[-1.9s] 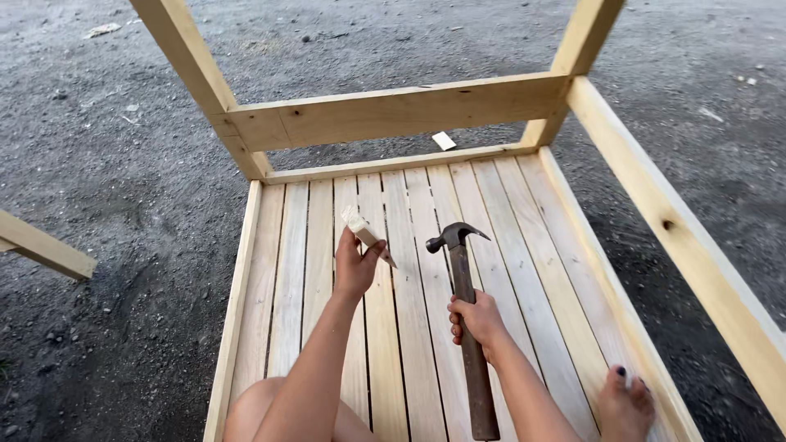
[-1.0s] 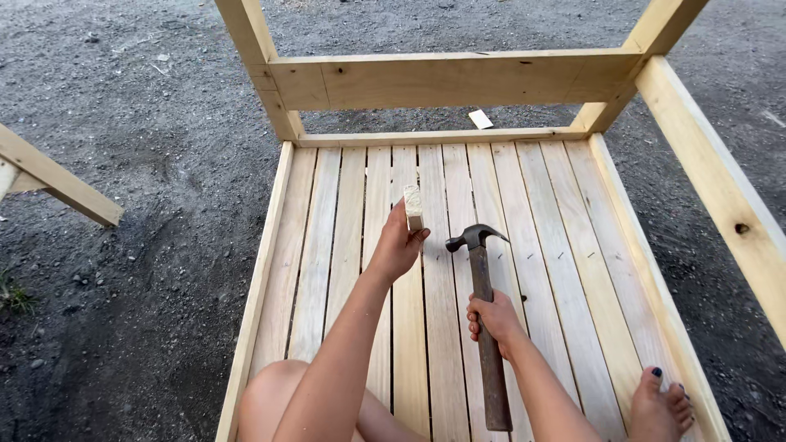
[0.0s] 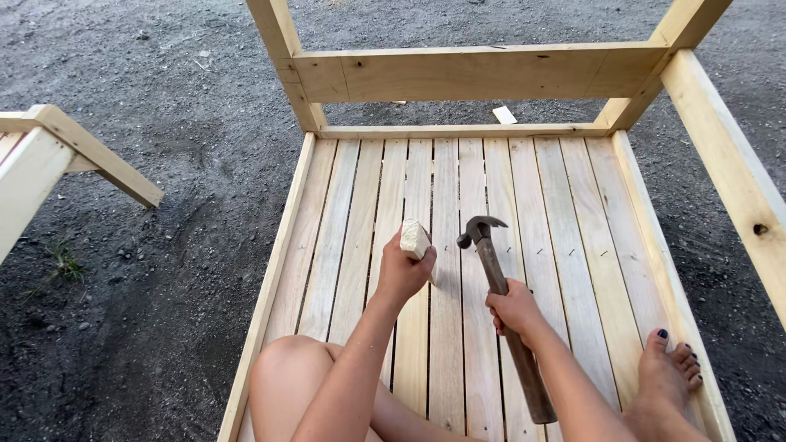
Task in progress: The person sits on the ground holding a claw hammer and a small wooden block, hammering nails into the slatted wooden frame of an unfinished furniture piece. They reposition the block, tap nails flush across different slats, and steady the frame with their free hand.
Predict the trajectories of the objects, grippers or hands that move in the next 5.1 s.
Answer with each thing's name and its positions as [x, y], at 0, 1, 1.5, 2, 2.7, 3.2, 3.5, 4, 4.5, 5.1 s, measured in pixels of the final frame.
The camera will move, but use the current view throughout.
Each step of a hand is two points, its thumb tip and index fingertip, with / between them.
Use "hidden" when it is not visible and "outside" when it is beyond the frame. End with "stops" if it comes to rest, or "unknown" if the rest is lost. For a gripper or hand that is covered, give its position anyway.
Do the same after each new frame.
claw hammer with wooden handle: [499, 285] [504, 266] [498, 287] [502, 269] [516, 319] [520, 322] [518, 321] [517, 320] [516, 321] [512, 272]
small wedge-shaped wooden block: [415, 244] [425, 242] [425, 250] [422, 243] [425, 270] [422, 268] [423, 265] [424, 264] [423, 264] [426, 276]
left hand: [432, 247]/[428, 239] [439, 252]/[426, 232] [441, 251]/[432, 237] [440, 253]/[423, 236] [448, 309]/[430, 269] [443, 284]/[434, 262] [439, 282]/[438, 267] [441, 278]/[435, 258] [450, 290]/[437, 258] [439, 315]/[402, 268]
right hand: [487, 300]/[491, 298] [502, 287]/[512, 305] [493, 296]/[511, 311] [496, 284]/[508, 305] [505, 326]/[508, 338] [505, 329]/[512, 341] [503, 328]/[508, 340] [501, 327]/[507, 339] [501, 328]/[507, 339] [510, 295]/[509, 305]

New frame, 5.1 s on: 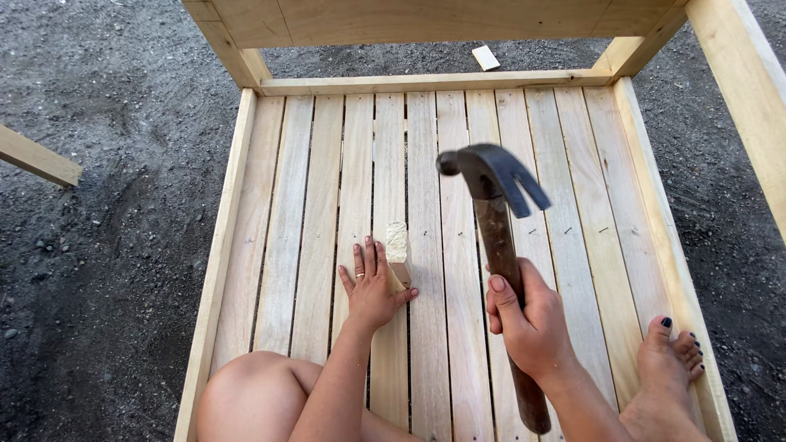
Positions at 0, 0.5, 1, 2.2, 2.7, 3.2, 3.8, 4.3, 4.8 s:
claw hammer with wooden handle: [501, 255] [506, 228] [504, 250] [486, 285] [521, 293] [524, 294] [509, 270] stops
small wedge-shaped wooden block: [398, 255] [398, 255] [398, 255] [392, 309] [320, 234] [355, 233] [357, 234] [361, 236] [398, 246]
left hand: [417, 293]/[374, 243] [421, 328]/[376, 242] [423, 333]/[381, 244] [410, 282]/[406, 272] [340, 222]/[316, 213] [388, 225]/[359, 210] [383, 225]/[362, 210] [387, 228]/[365, 211] [424, 243]/[406, 223]
right hand: [498, 285]/[497, 292] [495, 260]/[494, 263] [495, 278]/[492, 285] [481, 289]/[490, 305] [508, 304]/[512, 315] [506, 312]/[514, 314] [493, 279]/[504, 284] stops

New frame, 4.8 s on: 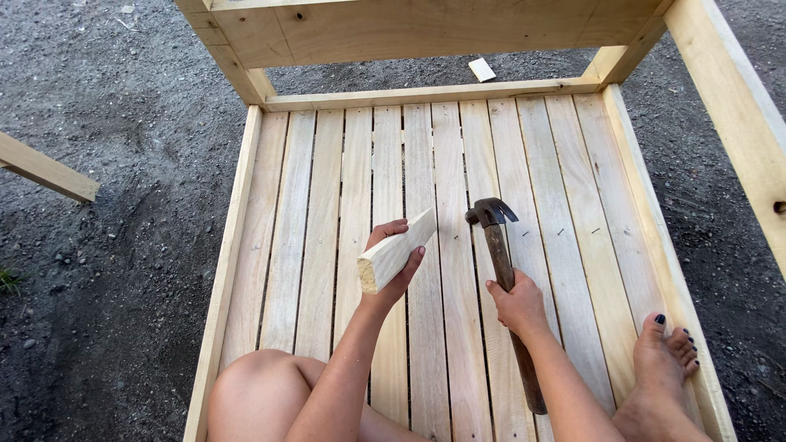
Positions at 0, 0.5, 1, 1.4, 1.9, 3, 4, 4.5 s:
claw hammer with wooden handle: [504, 270] [501, 268] [516, 246] [522, 257] [518, 261] [508, 287] [491, 300] [494, 299]
small wedge-shaped wooden block: [397, 250] [443, 214] [445, 192] [448, 196] stops
left hand: [421, 246]/[404, 227] [452, 222]/[439, 198] [450, 206]/[437, 180] [453, 207]/[438, 182] [452, 212]/[438, 187] [423, 273]/[404, 243] stops
right hand: [487, 281]/[498, 287] [487, 271]/[496, 289] [517, 263]/[528, 273] [520, 272]/[534, 279] [514, 276]/[533, 283] [498, 302]/[504, 304] [486, 308]/[498, 323] [488, 313]/[497, 333]

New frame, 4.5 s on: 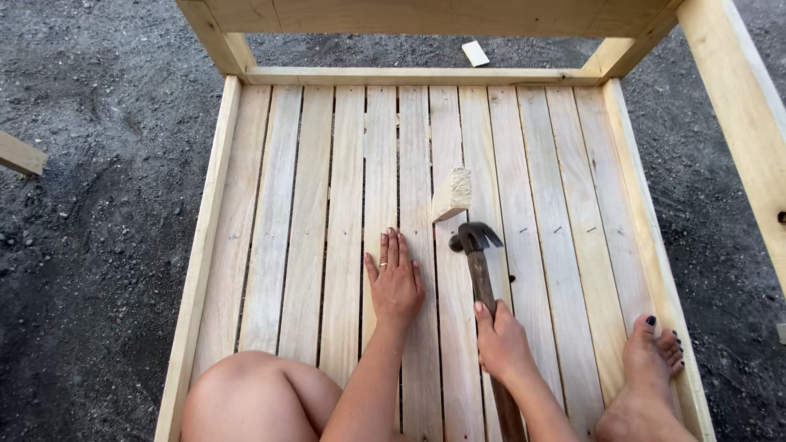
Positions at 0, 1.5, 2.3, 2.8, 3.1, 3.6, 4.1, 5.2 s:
claw hammer with wooden handle: [484, 295] [480, 284] [532, 261] [484, 276] [482, 263] [543, 268] [597, 272] [626, 293]
small wedge-shaped wooden block: [452, 195] [452, 195] [452, 195] [452, 195] [452, 195] [448, 266] [479, 3] [453, 179]
left hand: [412, 264]/[397, 234] [411, 259]/[400, 230] [410, 263]/[400, 236] [405, 263]/[394, 232] [409, 248]/[392, 211] [460, 274]/[439, 240] outside [455, 178]/[443, 157]
right hand: [478, 309]/[485, 328] [473, 293]/[475, 315] [517, 281]/[513, 294] [477, 279]/[485, 294] [480, 263]/[478, 284] [525, 268]/[524, 280] [574, 271]/[572, 282] [600, 307]/[600, 298]

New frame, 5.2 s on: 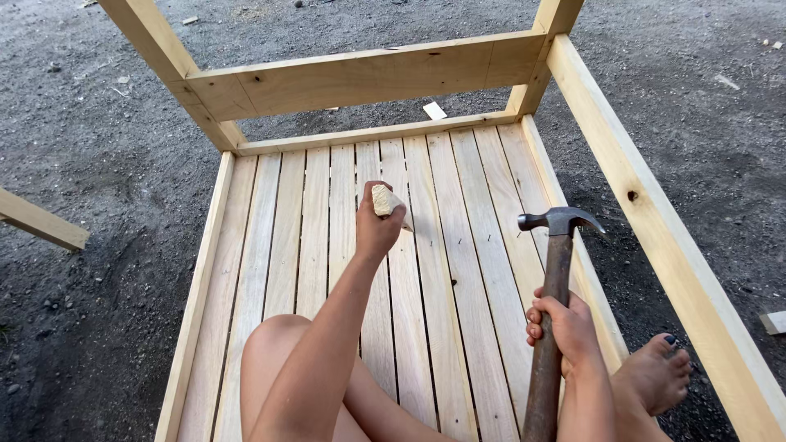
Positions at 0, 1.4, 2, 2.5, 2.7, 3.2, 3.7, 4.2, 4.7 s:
claw hammer with wooden handle: [556, 285] [585, 292] [573, 292] [548, 287] [534, 285] [505, 274] [496, 283] [484, 307] [489, 303]
small wedge-shaped wooden block: [389, 205] [470, 203] [469, 201] [378, 189] [381, 203] [325, 250] [315, 271] [315, 271] [306, 264]
left hand: [400, 207]/[387, 191] [464, 209]/[455, 191] [461, 204]/[454, 183] [381, 191]/[369, 176] [389, 208]/[379, 190] [390, 256]/[392, 232] [431, 275]/[405, 244] [426, 285]/[407, 254] [352, 272]/[349, 241]
right hand: [536, 300]/[537, 294] [562, 316]/[565, 305] [551, 312]/[553, 303] [533, 315]/[534, 302] [521, 312]/[522, 300] [487, 297]/[491, 294] [485, 296]/[487, 302] [476, 320]/[482, 328] [486, 312]/[492, 324]

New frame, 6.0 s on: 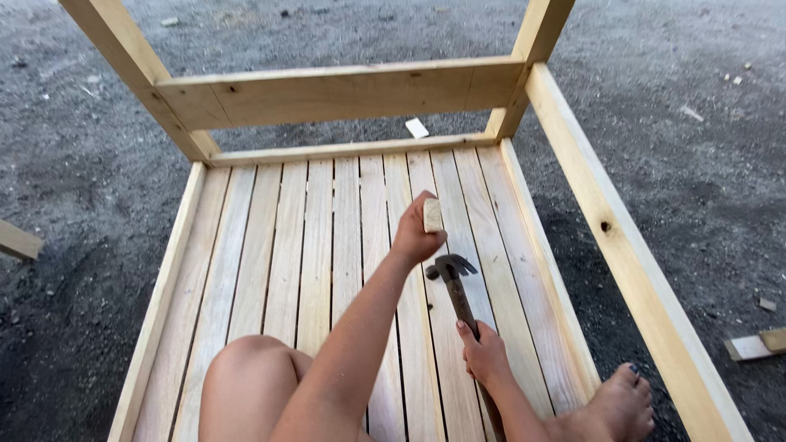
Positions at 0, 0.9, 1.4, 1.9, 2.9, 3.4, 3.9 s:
claw hammer with wooden handle: [464, 314] [497, 268] [470, 316] [464, 305] [509, 275] [483, 294] [464, 281]
left hand: [441, 228]/[439, 211] [443, 221]/[438, 203] [413, 249]/[400, 212] [380, 300]/[363, 276] stops
right hand: [460, 321]/[464, 338] [484, 282]/[483, 294] [461, 323]/[464, 340] [456, 329]/[462, 336] [486, 311]/[484, 300] [476, 323]/[470, 333] [458, 310]/[463, 322]

